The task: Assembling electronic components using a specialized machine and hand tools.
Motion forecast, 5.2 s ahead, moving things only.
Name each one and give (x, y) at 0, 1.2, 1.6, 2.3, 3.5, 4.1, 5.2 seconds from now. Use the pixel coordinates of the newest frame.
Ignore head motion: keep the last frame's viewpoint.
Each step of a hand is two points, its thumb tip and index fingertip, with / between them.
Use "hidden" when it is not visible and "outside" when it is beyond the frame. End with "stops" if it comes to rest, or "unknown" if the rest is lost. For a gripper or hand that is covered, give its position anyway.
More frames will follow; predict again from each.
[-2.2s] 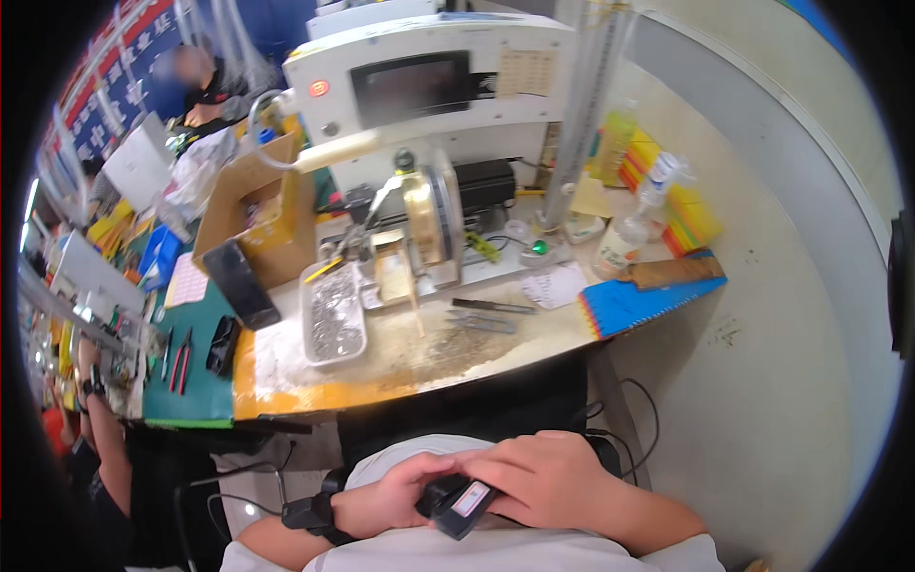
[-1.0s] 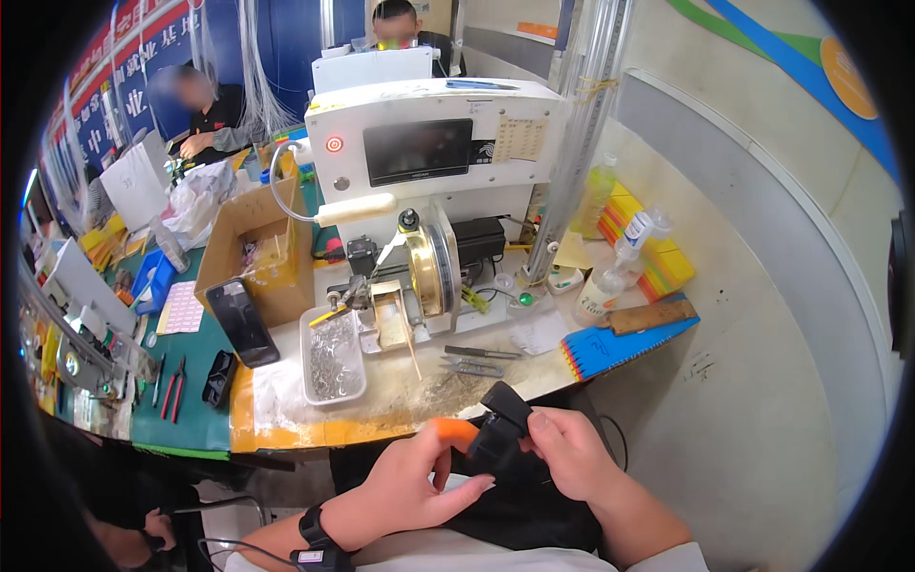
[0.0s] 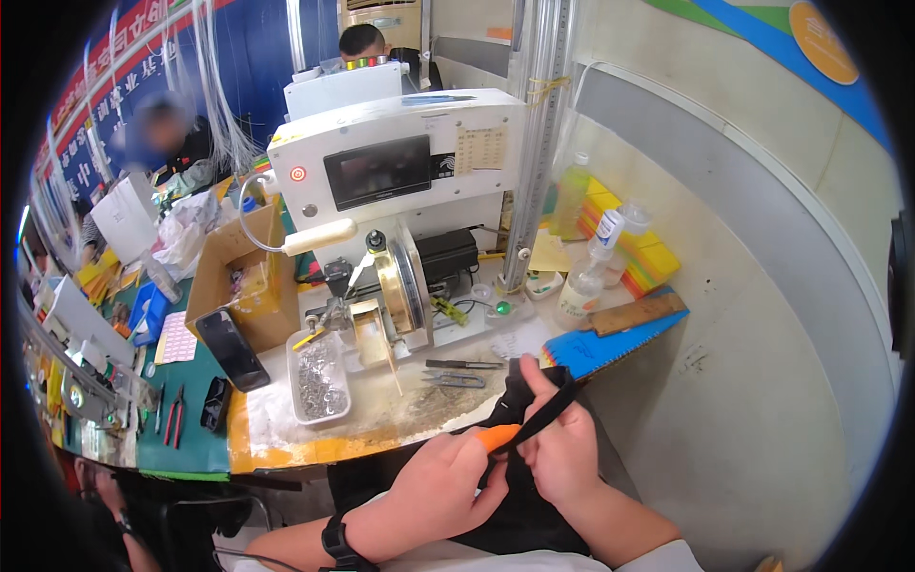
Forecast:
left hand: (503, 473)/(505, 438) (513, 539)/(527, 481) (521, 541)/(539, 504) (505, 480)/(522, 446) (560, 515)/(575, 487) (567, 512)/(594, 482) (549, 510)/(560, 493)
right hand: (523, 408)/(523, 361) (470, 395)/(519, 299) (533, 378)/(559, 295) outside/(407, 567) (383, 431)/(384, 428) (370, 440)/(377, 433) (482, 279)/(469, 285)

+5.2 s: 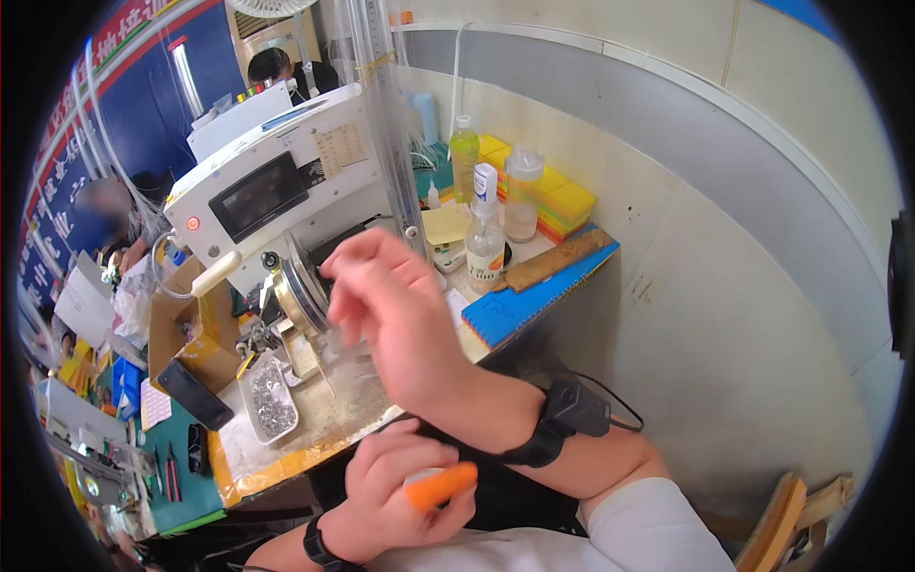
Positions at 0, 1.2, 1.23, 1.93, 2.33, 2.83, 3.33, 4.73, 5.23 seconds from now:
left hand: (479, 485)/(470, 468) (465, 467)/(463, 424) (467, 467)/(465, 425) (464, 466)/(429, 452) (465, 444)/(445, 437) (466, 456)/(448, 440) (406, 507)/(403, 493) (351, 553)/(335, 544) (308, 511)/(291, 500)
right hand: (326, 275)/(320, 283) (385, 198)/(376, 208) (383, 196)/(374, 206) (322, 226)/(318, 235) (342, 231)/(338, 241) (297, 288)/(305, 298) (426, 416)/(429, 413) (572, 450)/(582, 427) (565, 432)/(559, 436)

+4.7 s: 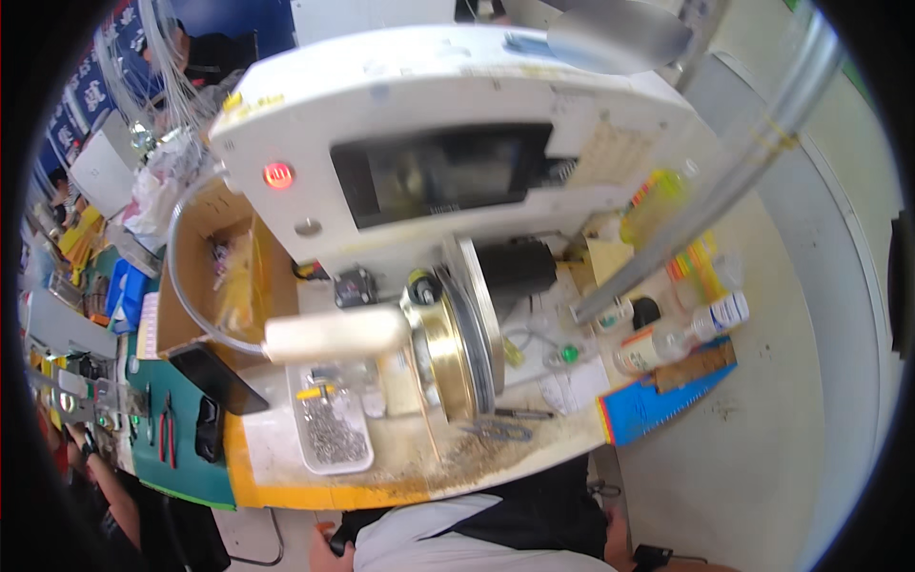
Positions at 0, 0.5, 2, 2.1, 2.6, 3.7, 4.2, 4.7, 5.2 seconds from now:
left hand: (348, 542)/(333, 528) (311, 488)/(294, 469) (343, 501)/(329, 488) (345, 501)/(331, 487) (347, 499)/(339, 487) (348, 567)/(361, 555) (366, 556)/(364, 556) (358, 551)/(356, 551) (367, 496)/(381, 498)
right hand: (592, 508)/(608, 489) (590, 485)/(581, 484) stops

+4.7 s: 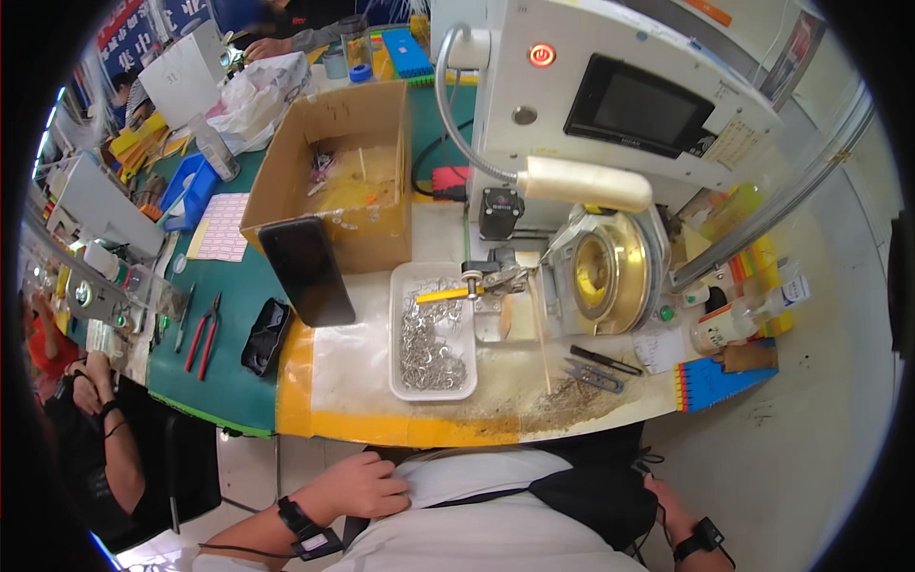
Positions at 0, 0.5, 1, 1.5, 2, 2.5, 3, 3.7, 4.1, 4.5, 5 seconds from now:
left hand: (399, 500)/(398, 499) (465, 419)/(491, 416) (538, 277)/(532, 252) (482, 251)/(480, 250) (467, 428)/(486, 420) (450, 495)/(461, 490) (410, 508)/(421, 490) (537, 493)/(549, 474) (567, 494)/(576, 488) (589, 501)/(594, 494) (596, 529)/(602, 514)

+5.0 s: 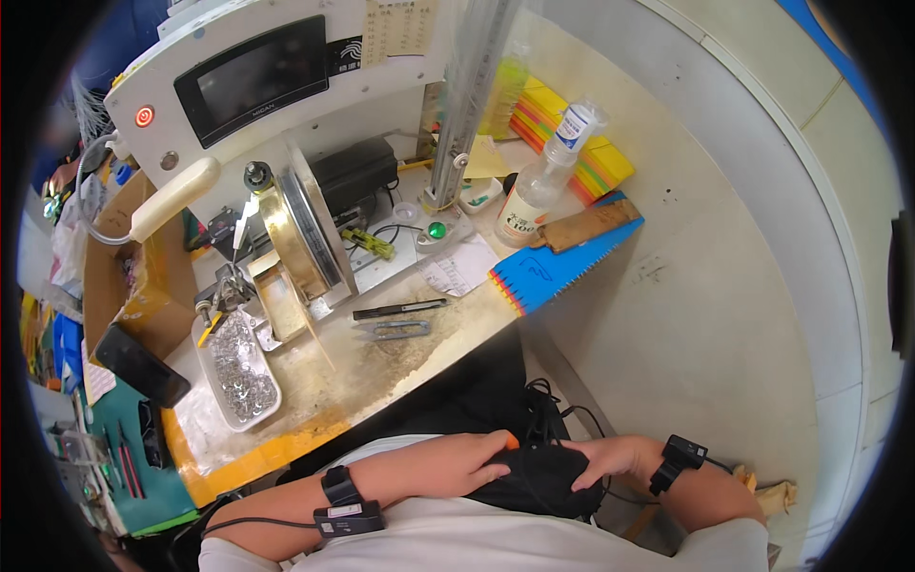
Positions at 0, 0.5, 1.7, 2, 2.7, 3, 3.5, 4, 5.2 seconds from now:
left hand: (511, 473)/(514, 454) (502, 459)/(501, 438) (313, 509)/(319, 500) (342, 507)/(335, 499) (405, 452)/(407, 440) (408, 452)/(416, 444) (414, 452)/(414, 440) (403, 457)/(407, 446) (265, 390)/(260, 383)
right hand: (572, 491)/(542, 458) (570, 445)/(567, 424) (484, 470)/(485, 447) (485, 459)/(491, 437) (377, 348)/(382, 343) (366, 369)/(364, 344) (358, 365)/(349, 358) (367, 352)/(352, 343) (283, 378)/(279, 367)

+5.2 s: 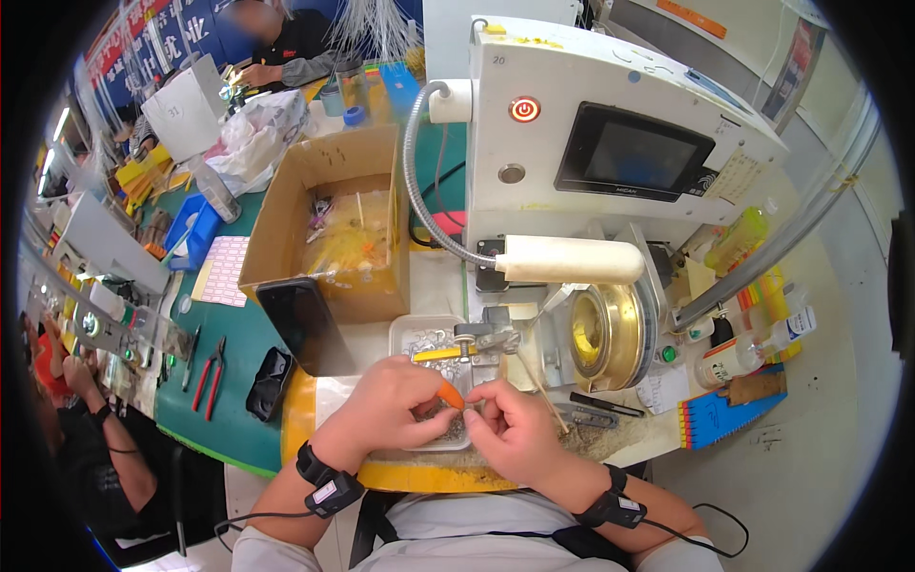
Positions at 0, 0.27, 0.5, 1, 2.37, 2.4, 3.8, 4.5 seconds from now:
small silver metal part: (467, 405) (473, 405) (471, 409) (468, 408) (470, 407) (470, 407) (516, 335) (554, 331)
left hand: (447, 416)/(445, 408) (452, 418)/(451, 409) (449, 420)/(450, 412) (448, 420)/(449, 413) (456, 419)/(447, 414) (457, 421)/(448, 415) (479, 372)/(502, 338) (492, 370)/(535, 340)
right hand: (473, 414)/(474, 403) (475, 414)/(479, 402) (473, 417)/(476, 408) (474, 416)/(473, 403) (473, 413)/(477, 404) (475, 414)/(478, 404) (519, 337)/(520, 341) (556, 327)/(551, 338)

